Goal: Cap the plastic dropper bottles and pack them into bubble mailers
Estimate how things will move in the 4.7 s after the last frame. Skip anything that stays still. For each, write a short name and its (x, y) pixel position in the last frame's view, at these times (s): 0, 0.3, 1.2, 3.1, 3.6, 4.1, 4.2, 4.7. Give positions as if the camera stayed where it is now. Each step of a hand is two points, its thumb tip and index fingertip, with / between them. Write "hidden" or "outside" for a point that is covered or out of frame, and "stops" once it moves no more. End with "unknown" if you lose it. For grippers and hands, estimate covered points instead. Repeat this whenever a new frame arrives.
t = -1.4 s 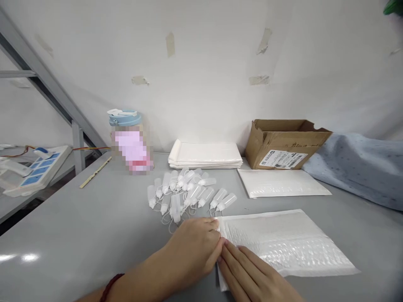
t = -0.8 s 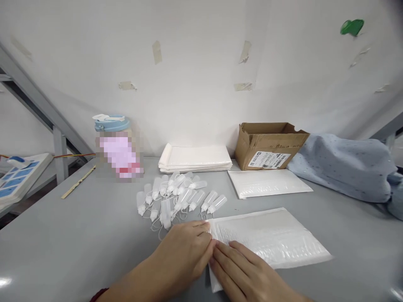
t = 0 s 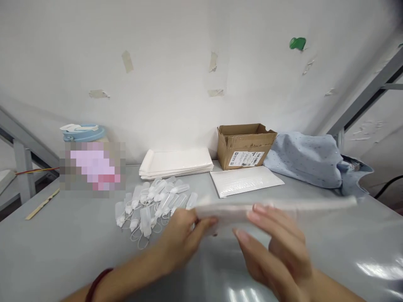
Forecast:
white bubble mailer: (274, 211) (246, 179) (246, 178) (243, 176) stops
white bubble mailer: (177, 160) (177, 160) (177, 160) (178, 159) (177, 158) (174, 154) (187, 165) (204, 179)
left hand: (215, 217)/(216, 233) (231, 181)/(233, 193) (194, 169)/(191, 173) (188, 165)/(186, 168) (182, 163)/(183, 165) (174, 156)/(178, 158) (179, 165)/(182, 167) (154, 184)/(165, 181)
right hand: (242, 233)/(234, 235) (247, 195)/(237, 182) (259, 185)/(250, 182) unknown

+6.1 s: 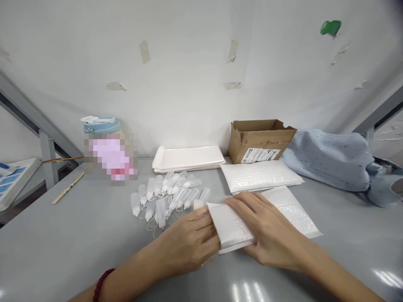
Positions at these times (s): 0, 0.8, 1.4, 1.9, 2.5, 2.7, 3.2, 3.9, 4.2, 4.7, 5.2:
white bubble mailer: (261, 220) (281, 200) (264, 232) (273, 211) (281, 214) (274, 216) (262, 231) (261, 232) (261, 227) (259, 236) (258, 237)
clear plastic dropper bottle: (204, 196) (204, 196) (204, 196) (204, 196) (193, 197) (203, 202) hidden hidden hidden hidden hidden
left hand: (218, 240)/(222, 238) (208, 225)/(209, 232) (212, 225)/(212, 245) (200, 209)/(196, 213) (186, 192)/(186, 198) (194, 196)/(194, 203) (210, 233)/(214, 233) (171, 189)/(169, 189) (175, 190)/(173, 193) (209, 234)/(207, 246) (208, 236)/(203, 260)
right hand: (243, 230)/(225, 205) (256, 202)/(245, 179) (234, 240)/(220, 219) (251, 215)/(236, 193) (253, 215)/(239, 195) (250, 219)/(235, 197) (238, 241)/(218, 212) (238, 239)/(219, 213) (239, 233)/(221, 206) (236, 248)/(213, 216) (238, 250)/(213, 216)

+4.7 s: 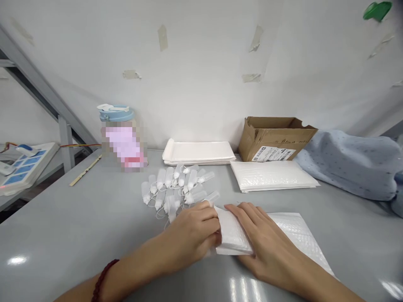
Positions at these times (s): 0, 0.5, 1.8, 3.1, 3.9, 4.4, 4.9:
white bubble mailer: (271, 235) (270, 235) (273, 235) (274, 239) (271, 235) (287, 242) (314, 254)
left hand: (219, 228)/(217, 238) (218, 230)/(213, 251) (211, 239)/(211, 249) (217, 240)/(223, 254) (217, 217)/(223, 224) (192, 196)/(202, 192) (204, 206)/(214, 204)

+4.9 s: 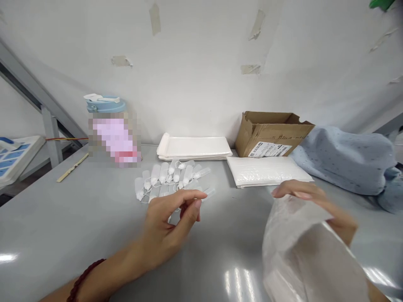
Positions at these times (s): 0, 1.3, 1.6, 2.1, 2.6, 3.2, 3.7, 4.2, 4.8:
white bubble mailer: (309, 250) (264, 222) (263, 221) (275, 231) (290, 215) (275, 163) stops
white bubble mailer: (194, 145) (194, 145) (194, 145) (194, 145) (194, 145) (194, 145) (194, 145) (196, 144) (205, 142)
left hand: (198, 203)/(209, 201) (209, 230)/(208, 244) (206, 231)/(216, 235) (218, 230)/(223, 225) (219, 214)/(225, 224) (247, 171)/(242, 170) (219, 160)/(212, 163) (200, 154)/(197, 147) (197, 153)/(198, 155)
right hand: (287, 230)/(282, 194) (224, 247)/(213, 226) (233, 247)/(215, 231) (247, 259)/(222, 244) (265, 239)/(244, 227) (260, 183)/(261, 162) (259, 183)/(262, 161) (259, 185)/(262, 162) (251, 181)/(272, 153)

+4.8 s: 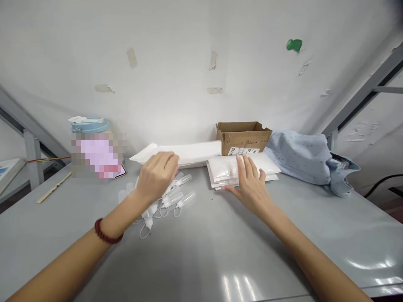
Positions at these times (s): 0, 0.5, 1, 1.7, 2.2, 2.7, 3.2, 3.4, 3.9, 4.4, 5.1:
white bubble mailer: (179, 152) (199, 174) (184, 200) (215, 226) (218, 224) (223, 221) (235, 218) (235, 218) (235, 217) (231, 218) (228, 221)
clear plastic dropper bottle: (186, 200) (186, 200) (186, 200) (186, 200) (186, 200) (186, 200) (186, 200) (188, 198) (173, 201) hidden hidden
left hand: (174, 161)/(177, 164) (166, 176)/(163, 168) (158, 193)/(163, 189) unknown
right hand: (226, 183)/(237, 156) (230, 190)/(214, 182) (196, 236)/(199, 190) (204, 247)/(190, 205) (205, 239)/(193, 205) (212, 236)/(195, 204) (221, 230)/(205, 212) (220, 232)/(203, 211) (219, 230)/(203, 203) (214, 231)/(199, 206) (212, 236)/(196, 211)

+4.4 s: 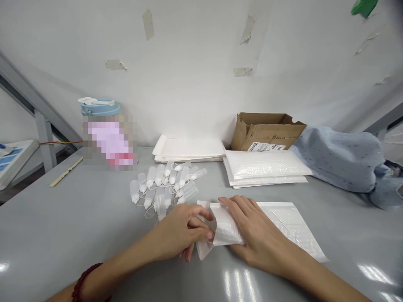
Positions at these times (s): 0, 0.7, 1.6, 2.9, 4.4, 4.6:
white bubble mailer: (261, 226) (258, 230) (257, 226) (252, 229) (255, 226) (256, 226)
clear plastic dropper bottle: (188, 195) (188, 193) (202, 228) hidden hidden hidden
clear plastic dropper bottle: (161, 208) (161, 208) (161, 208) (161, 208) (192, 223) (195, 234)
left hand: (211, 232)/(214, 225) (186, 195)/(181, 201) (192, 232)/(185, 236) (166, 196)/(149, 206) (198, 226)/(198, 223) (196, 246)/(202, 255)
right hand: (235, 235)/(218, 205) (234, 241)/(215, 211) (232, 237)/(214, 206) (229, 242)/(202, 213) (231, 237)/(211, 199) (231, 239)/(212, 199)

